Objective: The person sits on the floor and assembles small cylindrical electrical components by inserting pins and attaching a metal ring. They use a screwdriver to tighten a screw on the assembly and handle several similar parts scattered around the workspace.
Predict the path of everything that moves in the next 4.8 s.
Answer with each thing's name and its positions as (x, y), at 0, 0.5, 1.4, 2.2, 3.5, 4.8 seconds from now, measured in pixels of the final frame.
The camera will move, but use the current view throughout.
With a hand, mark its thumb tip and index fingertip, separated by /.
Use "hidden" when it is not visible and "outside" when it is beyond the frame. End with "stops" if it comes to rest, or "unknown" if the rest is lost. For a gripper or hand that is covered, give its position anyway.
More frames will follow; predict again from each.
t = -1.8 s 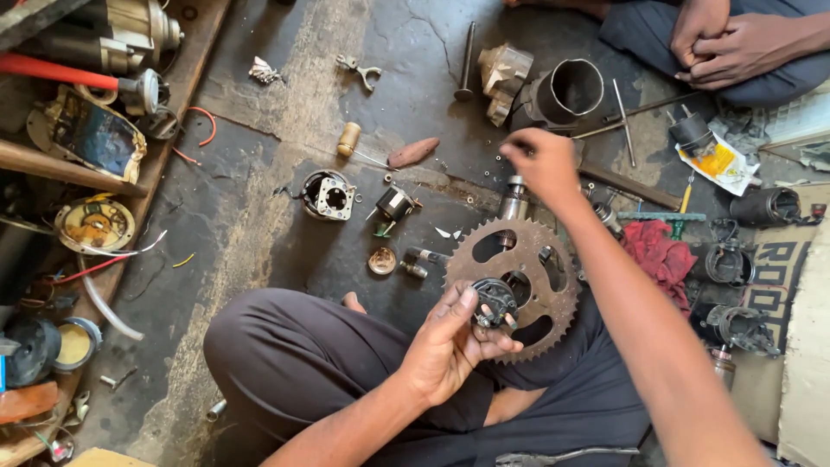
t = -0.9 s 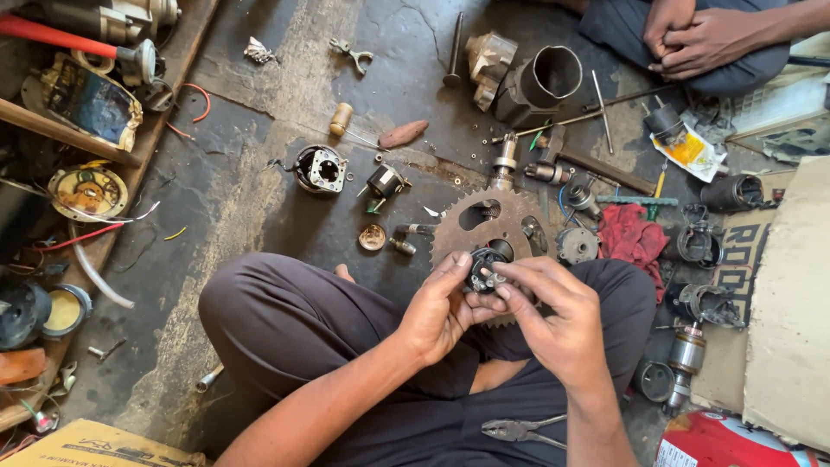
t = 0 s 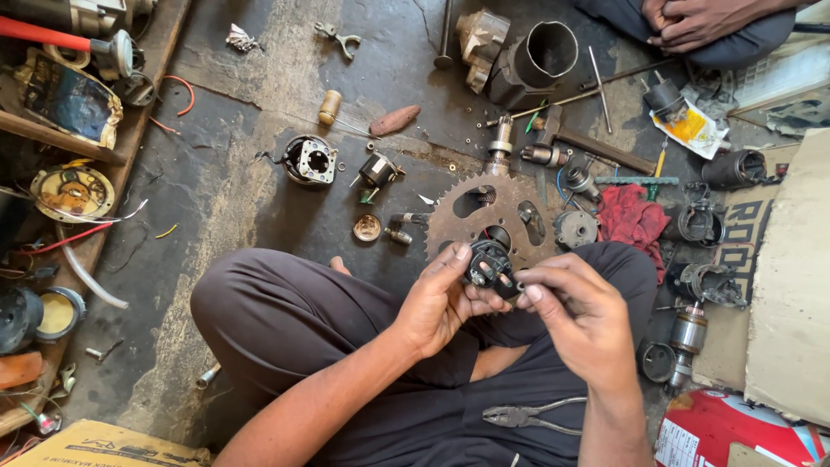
right hand: (532, 292)/(524, 277) (524, 290)/(521, 266) (480, 284)/(500, 255) (498, 287)/(515, 255) (490, 289)/(508, 264) (494, 287)/(508, 269)

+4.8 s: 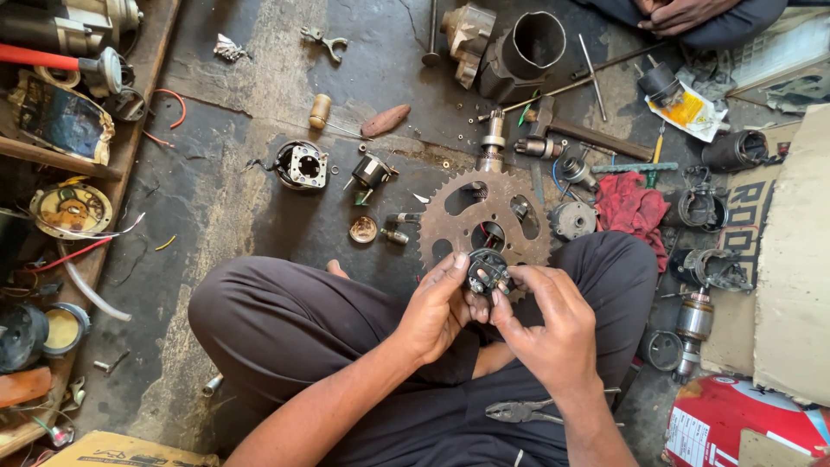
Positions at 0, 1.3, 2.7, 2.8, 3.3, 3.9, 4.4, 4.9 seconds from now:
black round solenoid cap with studs: (486, 271) (485, 278) (478, 286) (478, 284) (468, 274) stops
small hex nut: (362, 148) (362, 148) hidden hidden (420, 229) (476, 289) stops
left hand: (458, 253)/(483, 266) (462, 263)/(482, 270) (461, 273)/(473, 282) (460, 272)/(471, 283) (447, 263)/(466, 272) (444, 255)/(468, 267) stops
right hand: (499, 294)/(516, 269) (521, 156)/(523, 145) (375, 185)/(373, 179) (369, 187)/(365, 181) (482, 225)/(479, 205) (480, 290)/(486, 275) stops

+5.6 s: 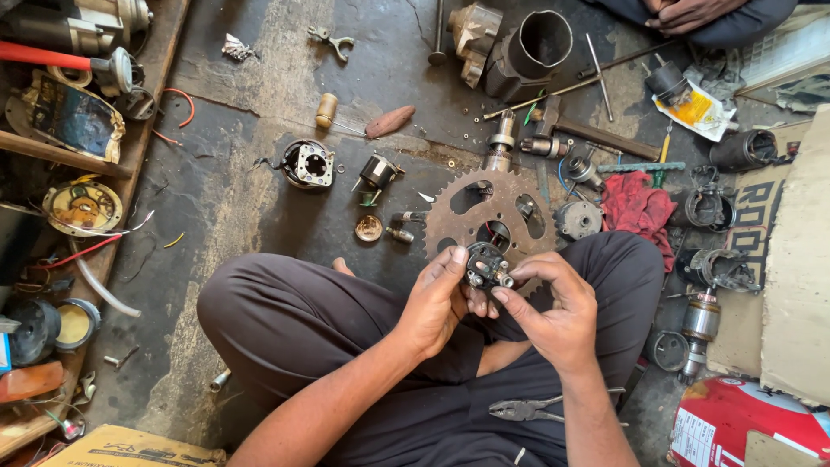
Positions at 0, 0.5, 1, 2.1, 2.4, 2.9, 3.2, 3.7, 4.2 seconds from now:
left hand: (457, 248)/(480, 266) (459, 251)/(480, 267) (463, 251)/(483, 268) (459, 246)/(485, 264) (460, 251)/(488, 263) (462, 251)/(490, 263) (463, 251)/(492, 262) (463, 249)/(493, 261) (469, 251)/(503, 269)
right hand: (498, 292)/(516, 273) (493, 289)/(511, 272) (509, 296)/(519, 274) (515, 304)/(536, 273) (495, 314)/(527, 286) (495, 316)/(521, 281) (496, 315)/(525, 281) (499, 314)/(526, 282) (509, 301)/(532, 292)

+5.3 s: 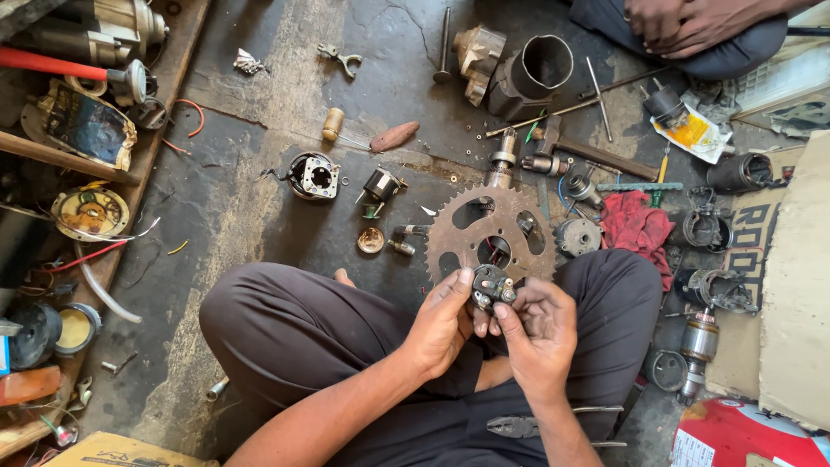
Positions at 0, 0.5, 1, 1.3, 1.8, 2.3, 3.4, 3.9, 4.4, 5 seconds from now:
small hex nut: (508, 296) (502, 287) (511, 299) (510, 297) (515, 310) (513, 312) (515, 308) (506, 288) (511, 290) hidden
small metal washer: (346, 180) (346, 180) (346, 180) (346, 180) (346, 180) hidden hidden hidden hidden (513, 287)
right hand: (500, 310)/(523, 293) (463, 363)/(481, 365) (498, 307)/(516, 291) (498, 308)/(517, 300) (507, 323)/(533, 282) (504, 322)/(523, 291) (508, 320)/(525, 299) (561, 251)/(569, 231) (538, 229)/(548, 207) (510, 301)/(523, 291)

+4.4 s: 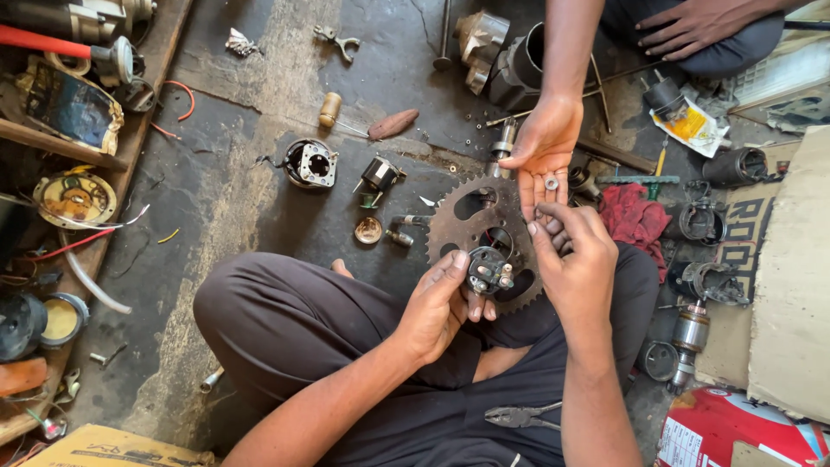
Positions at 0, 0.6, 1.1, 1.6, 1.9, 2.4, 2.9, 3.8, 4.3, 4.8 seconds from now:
black round solenoid cap with studs: (488, 271) (491, 271) (498, 276) (499, 278) (497, 277) (496, 276) (496, 279) (496, 279) (500, 281) (501, 285)
small hex nut: (551, 183) (551, 183) (551, 183) (551, 183) (551, 183) (539, 197) (487, 284) (491, 286) (508, 288) (513, 296)
left hand: (458, 252)/(478, 272) (466, 256)/(484, 273) (468, 258)/(487, 273) (472, 259)/(490, 276) (470, 258)/(491, 276) (469, 257)/(489, 275) (472, 260)/(496, 278) (474, 263)/(496, 282) (478, 264)/(498, 280) (480, 268)/(497, 282)
right hand: (533, 225)/(542, 205) (506, 294)/(518, 285) (489, 295)/(506, 252) (494, 289)/(504, 270) (531, 272)/(547, 248) (535, 200)/(548, 181) (502, 299)/(505, 272) (489, 293)/(506, 274) (495, 297)/(522, 283) (508, 306)/(530, 296)

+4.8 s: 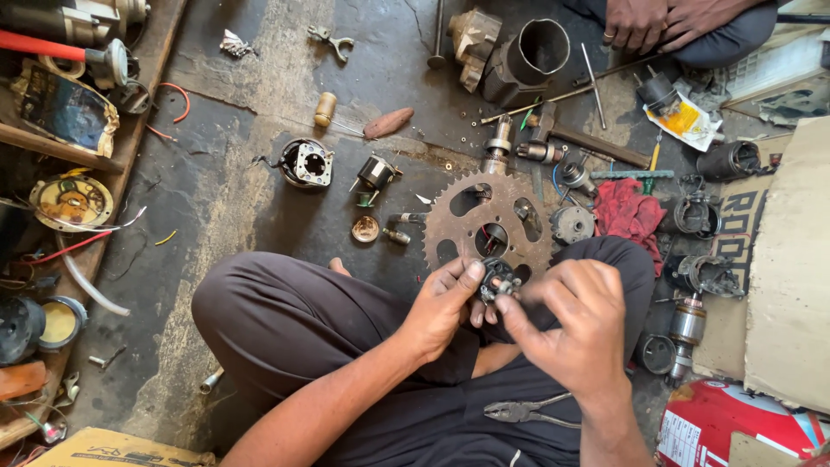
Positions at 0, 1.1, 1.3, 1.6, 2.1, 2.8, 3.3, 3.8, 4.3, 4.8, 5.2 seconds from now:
black round solenoid cap with studs: (497, 282) (503, 285) (506, 295) (500, 288) (499, 288) (496, 279) (498, 277) (499, 274) (501, 277) (491, 264) (490, 263)
small hex nut: (504, 288) (522, 304) (530, 321) hidden hidden hidden hidden hidden hidden (525, 286) (520, 280)
left hand: (476, 265)/(493, 278) (495, 284)/(489, 283) (502, 300)/(490, 294) (501, 297)/(487, 292) (501, 297)/(485, 289) (493, 291)/(478, 287) (495, 287)/(482, 281) (496, 285)/(482, 280) (497, 285)/(481, 281) (483, 267)/(474, 266) (482, 263)/(476, 262)
right hand: (504, 301)/(524, 290) (513, 312)/(529, 271) (513, 300)/(522, 262) (511, 308)/(509, 266) (518, 307)/(510, 270) (516, 286)/(505, 264) (513, 285)/(505, 256) (518, 284)/(504, 255) (520, 281)/(506, 256) (502, 301)/(520, 268) (502, 291)/(519, 269)

